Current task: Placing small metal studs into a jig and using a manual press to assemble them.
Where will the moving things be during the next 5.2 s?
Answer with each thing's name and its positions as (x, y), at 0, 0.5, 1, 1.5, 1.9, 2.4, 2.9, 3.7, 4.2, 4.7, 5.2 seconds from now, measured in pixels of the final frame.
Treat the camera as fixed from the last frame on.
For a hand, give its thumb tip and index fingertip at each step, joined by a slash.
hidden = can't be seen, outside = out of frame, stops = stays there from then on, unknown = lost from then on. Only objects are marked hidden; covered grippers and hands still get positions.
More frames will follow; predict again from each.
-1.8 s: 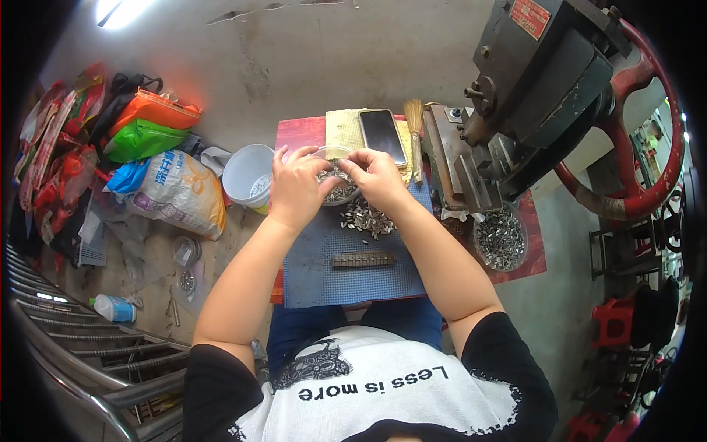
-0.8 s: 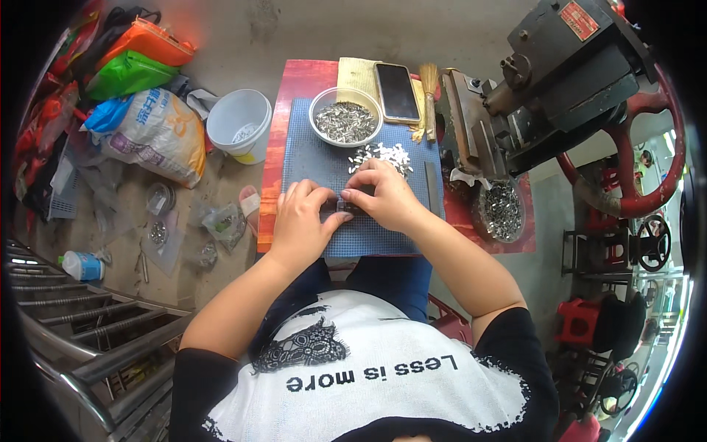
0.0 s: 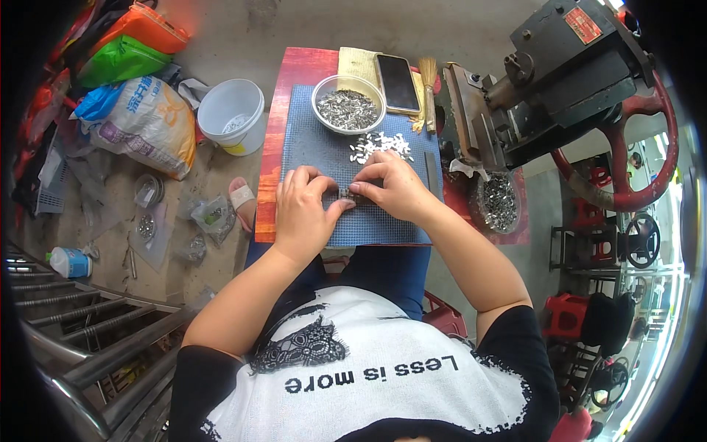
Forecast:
slotted metal jig bar: (346, 192) (347, 194) (358, 196) (366, 198) (367, 197) (369, 198) (372, 198) (362, 200) (362, 202) (486, 139) (476, 140)
flat gray metal strip: (431, 172) (431, 172) (431, 172) hidden hidden hidden hidden (369, 194) (368, 194) (492, 137) (481, 137)
left hand: (348, 204)/(332, 192) (348, 204)/(333, 192) (347, 203)/(335, 192) (345, 204)/(333, 194) (345, 203)/(332, 194) (347, 204)/(335, 195) (347, 203)/(334, 195) (336, 189)/(333, 187) (342, 203)/(335, 192) (451, 181)/(448, 106) (480, 173)/(471, 98)
right hand: (352, 191)/(356, 185) (354, 191)/(358, 183) (372, 195)/(375, 187) (386, 197)/(390, 188) (394, 198)/(396, 192) (396, 199)/(398, 193) (374, 116)/(378, 111) (384, 204)/(384, 187) (379, 212)/(377, 194) (486, 153)/(495, 148) (498, 143)/(501, 140)

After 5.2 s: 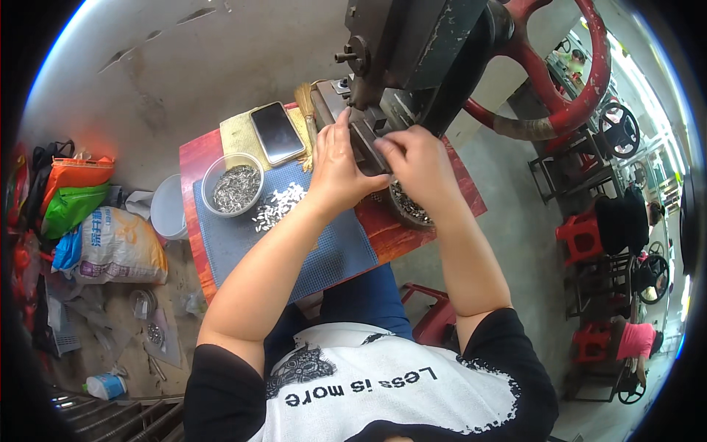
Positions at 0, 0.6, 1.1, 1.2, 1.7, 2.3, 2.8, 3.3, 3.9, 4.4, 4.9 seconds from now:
slotted metal jig bar: (367, 148) (368, 147) (363, 126) (359, 121) (357, 128) (375, 139) (412, 168) (327, 199) (295, 255) stops
flat gray metal strip: (370, 143) (374, 140) (367, 119) (363, 114) (363, 123) (384, 132) (445, 167) (425, 163) (301, 198) stops
left hand: (387, 177)/(342, 110) (389, 178)/(339, 105) (383, 150)/(331, 83) (380, 143)/(332, 78) (382, 150)/(332, 86) (398, 171)/(351, 95) (418, 207)/(406, 125) (332, 218)/(315, 173) (271, 262)/(265, 251) (276, 228)/(274, 224) (270, 260)/(267, 252)
right hand: (387, 140)/(393, 133) (513, 111)/(549, 125) (576, 83)/(598, 85) (581, 69)/(595, 70) (556, 105)/(571, 106) (530, 130)/(550, 138) (440, 174)/(443, 175) (419, 183)/(408, 181) (302, 229)/(297, 218) (312, 237)/(309, 229) (324, 249)/(322, 242)

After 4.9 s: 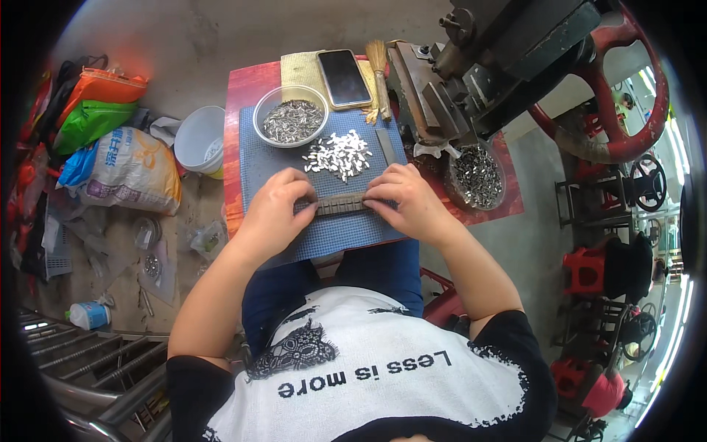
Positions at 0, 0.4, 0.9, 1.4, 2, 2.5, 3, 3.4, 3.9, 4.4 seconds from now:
left hand: (311, 204)/(309, 196) (306, 210)/(305, 203) (312, 171)/(310, 165) (317, 201)/(314, 194) (306, 188)/(308, 181) (316, 194)/(313, 187) (316, 204)/(315, 195) (316, 172)/(313, 164) (312, 194)/(308, 188) (324, 208)/(321, 201)
right hand: (371, 205)/(370, 198) (350, 182)/(350, 174) (349, 184)/(349, 175) (355, 189)/(356, 181) (355, 187)/(355, 180) (346, 188)/(349, 180) (350, 205)/(351, 196) (343, 181)/(344, 175) (346, 185)/(349, 177) (345, 211)/(345, 201)

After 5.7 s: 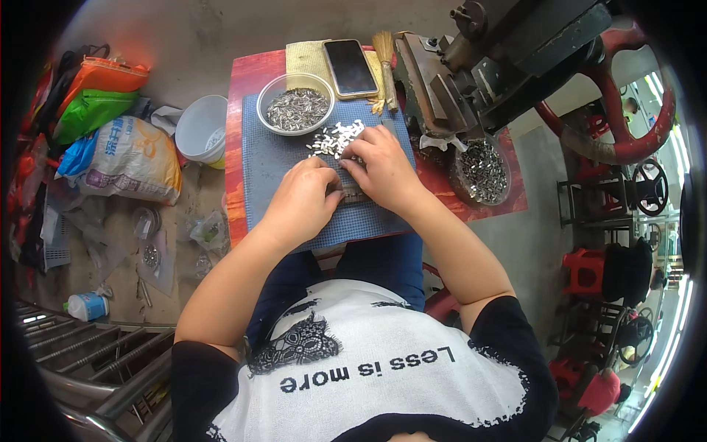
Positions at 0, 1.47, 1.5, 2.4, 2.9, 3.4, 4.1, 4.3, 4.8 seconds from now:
left hand: (336, 196)/(333, 187) (311, 118)/(310, 107) (310, 117)/(309, 108) (308, 113)/(312, 102) (304, 104)/(307, 98) (298, 107)/(286, 101) (300, 106)/(292, 102) (299, 107)/(290, 102) (290, 144)/(286, 133)
right hand: (346, 162)/(351, 156) (361, 148)/(364, 144) (356, 140)/(359, 136) (303, 102)/(310, 101) (299, 86)/(311, 94) (301, 99)/(308, 100) (296, 95)/(304, 97) (297, 95)/(305, 97) (312, 156)/(319, 154)

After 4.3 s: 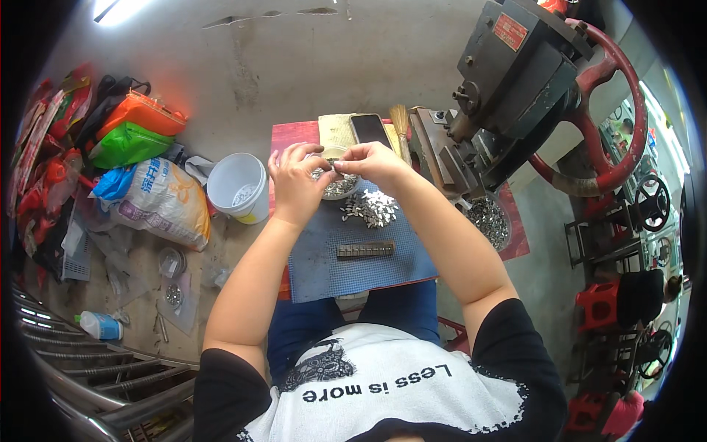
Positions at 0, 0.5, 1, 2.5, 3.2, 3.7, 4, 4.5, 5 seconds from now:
slotted metal jig bar: (365, 250) (365, 250) (337, 248) (359, 248) (366, 249) (364, 249) (364, 249) (358, 253) (359, 255)
flat gray metal strip: hidden hidden (404, 207) (404, 207) (404, 207) (411, 203) (410, 203) (363, 248) (367, 246)
left hand: (335, 176)/(327, 171) (329, 207)/(325, 197) (348, 255)/(334, 245) (347, 256)/(334, 246) (340, 257)/(333, 247) (328, 250)/(327, 242) (320, 183)/(318, 180) (336, 248)/(333, 247) (343, 259)/(336, 246)
right hand: (334, 166)/(339, 167) (345, 218)/(350, 216) (342, 245)/(347, 237) (370, 247)/(374, 237) (396, 242)/(397, 236) (410, 217)/(419, 209) (411, 215)/(421, 210) (379, 254)/(376, 242) (378, 261)/(376, 246)

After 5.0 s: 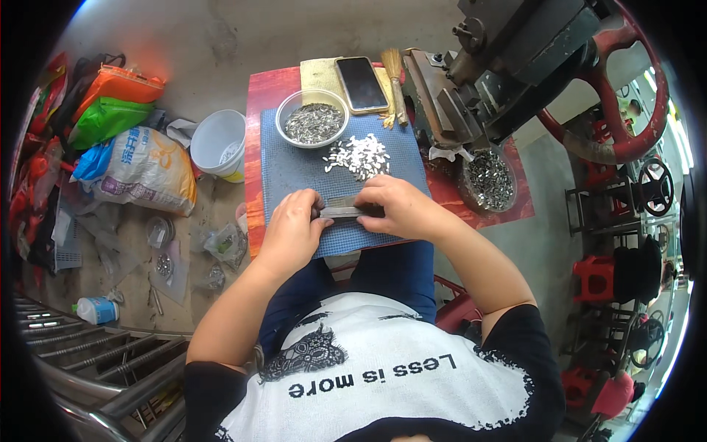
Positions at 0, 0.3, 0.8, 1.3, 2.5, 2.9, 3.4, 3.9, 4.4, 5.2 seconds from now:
slotted metal jig bar: (342, 211) (417, 121) (438, 110) (439, 117) (440, 115) (443, 118) (441, 116) (442, 120) (444, 120) (434, 102)
flat gray metal strip: (344, 203) (440, 111) (463, 101) (466, 109) (468, 111) (478, 110) (474, 107) (471, 111) (477, 108) (461, 92)
left hand: (324, 217)/(315, 203) (398, 165)/(377, 104) (460, 145)/(429, 73) (463, 147)/(429, 72) (457, 146)/(426, 68) (458, 143)/(428, 68) (459, 145)/(427, 71) (464, 148)/(426, 72) (465, 149)/(426, 73) (453, 121)/(419, 50)
right hand: (363, 218)/(361, 201) (434, 143)/(442, 132) (459, 117)/(466, 113) (465, 107)/(462, 114) (362, 194)/(354, 182) (473, 124)/(475, 119) (471, 122)/(473, 117) (464, 114)/(461, 116) (603, 132)/(629, 163) (633, 115)/(635, 114)

